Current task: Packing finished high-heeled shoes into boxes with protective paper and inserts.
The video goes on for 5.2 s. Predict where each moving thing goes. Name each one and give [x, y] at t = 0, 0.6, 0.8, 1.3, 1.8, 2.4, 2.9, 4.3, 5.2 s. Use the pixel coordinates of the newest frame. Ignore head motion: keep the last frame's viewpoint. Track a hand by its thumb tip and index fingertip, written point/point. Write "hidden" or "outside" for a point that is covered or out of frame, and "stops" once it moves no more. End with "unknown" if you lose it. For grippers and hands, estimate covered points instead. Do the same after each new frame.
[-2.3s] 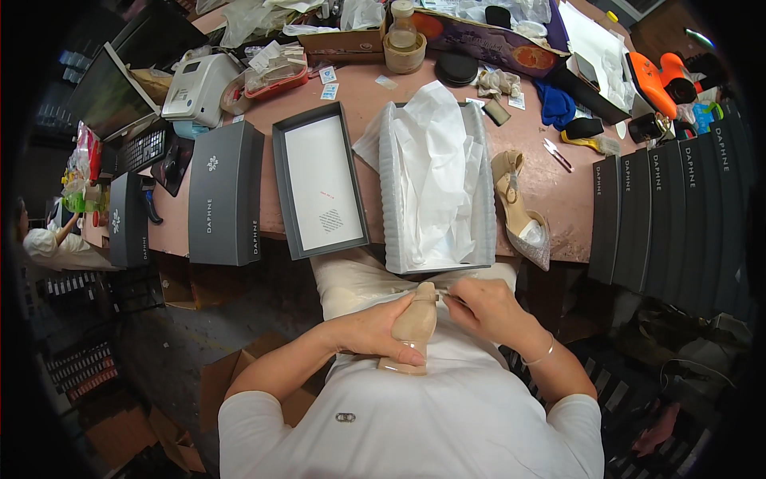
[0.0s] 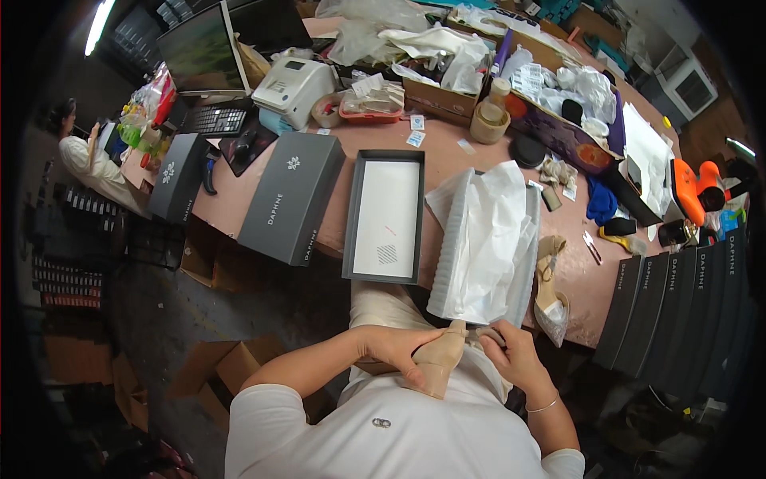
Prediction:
beige high-heeled shoe: [436, 358] [425, 346] [424, 349] [428, 348] [397, 282] [407, 278] [440, 304] [406, 280] [438, 240]
small beige square eraser: [483, 334] [482, 312] [478, 311] [474, 316] [467, 225] [432, 136] stops
left hand: [423, 391]/[456, 342] [400, 368]/[443, 324] [399, 373]/[445, 324] [407, 376]/[437, 315] [400, 307]/[395, 247] [402, 308]/[394, 243] [422, 326]/[427, 261] [385, 243]/[419, 243] [345, 254]/[381, 249]
right hand: [483, 339]/[487, 334] [472, 320]/[472, 316] [467, 319]/[465, 316] [466, 323]/[463, 313] [459, 230]/[461, 221] [396, 303]/[408, 240] [461, 265]/[443, 280] [427, 336]/[449, 282] [471, 285]/[459, 261]

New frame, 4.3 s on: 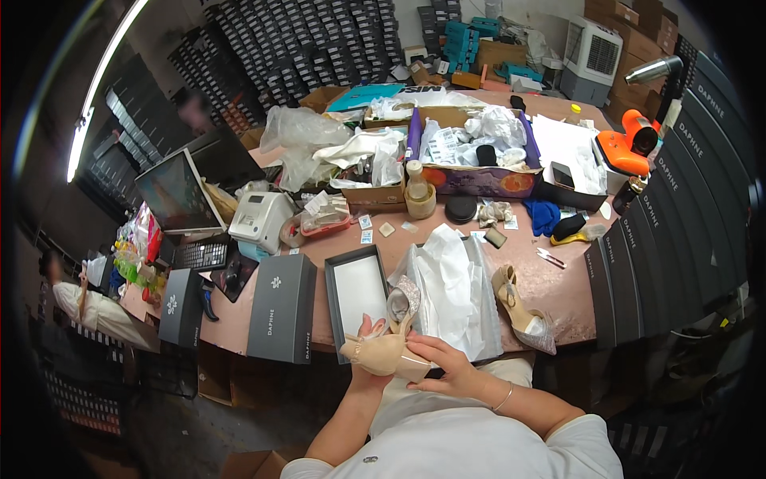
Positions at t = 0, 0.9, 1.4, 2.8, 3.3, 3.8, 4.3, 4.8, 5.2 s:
beige high-heeled shoe: [387, 345] [406, 309] [396, 320] [405, 366] [404, 363] [403, 361] [388, 364] stops
left hand: [365, 323]/[392, 316] [337, 340]/[367, 330] [345, 331]/[368, 323] [394, 339]/[393, 322] [389, 340]/[391, 329] [388, 339]/[393, 328] [378, 342]/[383, 329] stops
right hand: [414, 383]/[416, 335] [437, 333]/[426, 319] [419, 358]/[420, 322] [426, 292]/[422, 289] [374, 183]/[375, 179] [374, 179]/[373, 175] [384, 184]/[387, 181] [389, 193]/[389, 189] [376, 181]/[375, 178]

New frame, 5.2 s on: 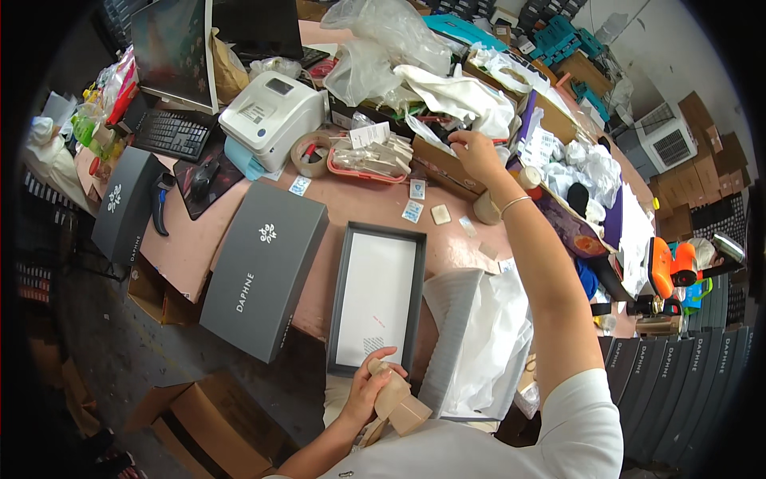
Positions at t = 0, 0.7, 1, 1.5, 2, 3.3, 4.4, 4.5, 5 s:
beige high-heeled shoe: [393, 399] [405, 426] [420, 440] [416, 435] [411, 445] [426, 445] [421, 420] stops
white wiping cloth: [429, 132] [430, 301] [443, 415] [446, 411] [463, 408] [449, 404] [510, 224] [511, 225] [529, 239]
small clear plastic bottle: [524, 181] [524, 181] [524, 181] [524, 181] [524, 181] [524, 181] [513, 190] [516, 190] [532, 200]
left hand: [388, 373]/[394, 350] [402, 402]/[410, 382] [425, 418]/[427, 396] [419, 413]/[421, 395] [418, 424]/[433, 407] [432, 429]/[440, 408] [435, 434]/[420, 380] [436, 437]/[420, 380] [440, 439]/[424, 382]
right hand: [452, 146]/[451, 141] [467, 338]/[469, 332] [447, 410]/[446, 403] [453, 416]/[457, 410] [466, 429]/[480, 428] [444, 408]/[442, 401] [520, 186]/[531, 172] [522, 189]/[537, 174] [546, 200]/[562, 195]

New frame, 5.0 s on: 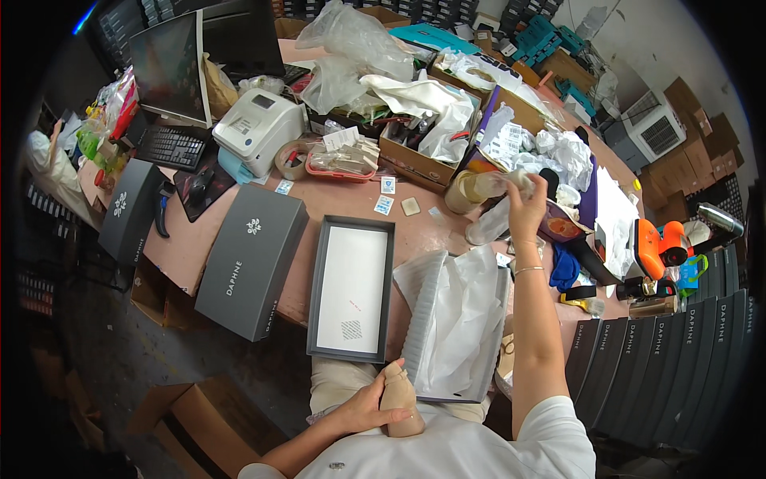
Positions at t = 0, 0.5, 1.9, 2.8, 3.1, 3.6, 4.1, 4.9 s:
beige high-heeled shoe: [397, 400] [379, 403] [400, 444] [390, 452] [390, 454] [397, 451] [396, 451] [389, 453]
white wiping cloth: [492, 220] [470, 231] [447, 423] [426, 422] stops
small clear plastic bottle: [494, 184] [473, 181] stops
left hand: [411, 414]/[398, 362] [389, 390]/[394, 363] [412, 422]/[418, 414] [423, 430]/[419, 437] stops
right hand: [510, 184]/[525, 178] [486, 231]/[487, 227] [428, 439]/[429, 433] [423, 459]/[422, 451] stops

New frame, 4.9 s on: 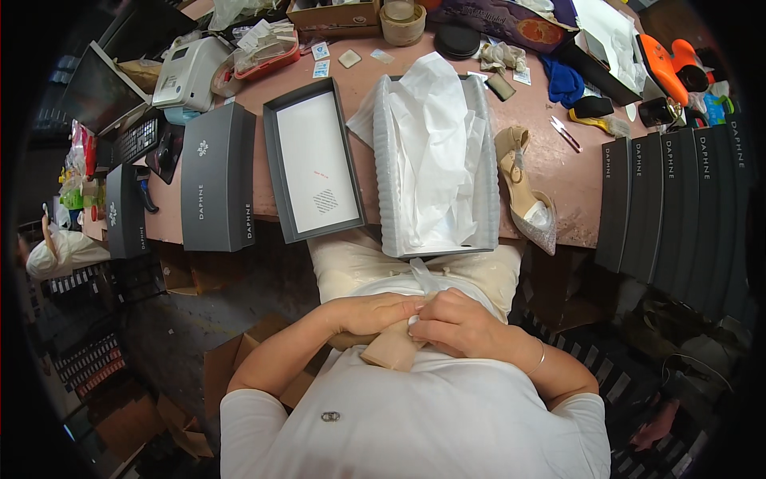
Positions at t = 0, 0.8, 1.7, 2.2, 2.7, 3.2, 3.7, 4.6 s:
left hand: [425, 305]/[437, 313] [422, 301]/[431, 310] [418, 297]/[431, 306] [418, 295]/[431, 306] [414, 298]/[431, 306] [412, 297]/[432, 301] [419, 307]/[433, 318] [420, 305]/[434, 312]
right hand: [432, 341]/[423, 335] [439, 341]/[432, 333] [435, 322]/[431, 313] [421, 328]/[419, 318] [425, 326]/[423, 316] [429, 307]/[431, 298] [425, 337]/[417, 328] [432, 340]/[418, 332]

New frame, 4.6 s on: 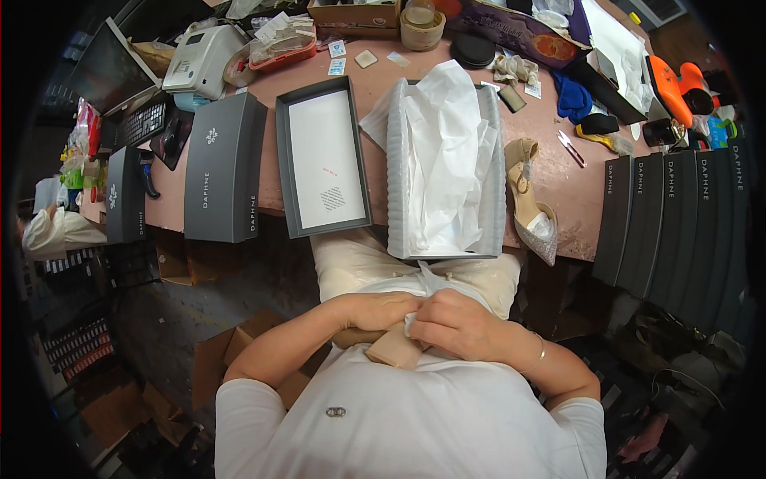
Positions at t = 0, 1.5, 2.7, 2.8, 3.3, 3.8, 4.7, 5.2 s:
white wiping cloth: [429, 287] [425, 285] [430, 286] [424, 280] [434, 289] [430, 282] [442, 296] [435, 285]
right hand: [435, 342]/[421, 333] [433, 334]/[426, 325] [433, 337]/[426, 329] [425, 343]/[417, 335] [438, 344]/[429, 337] [431, 340]/[421, 331] [452, 329]/[448, 319] [427, 338]/[428, 331]

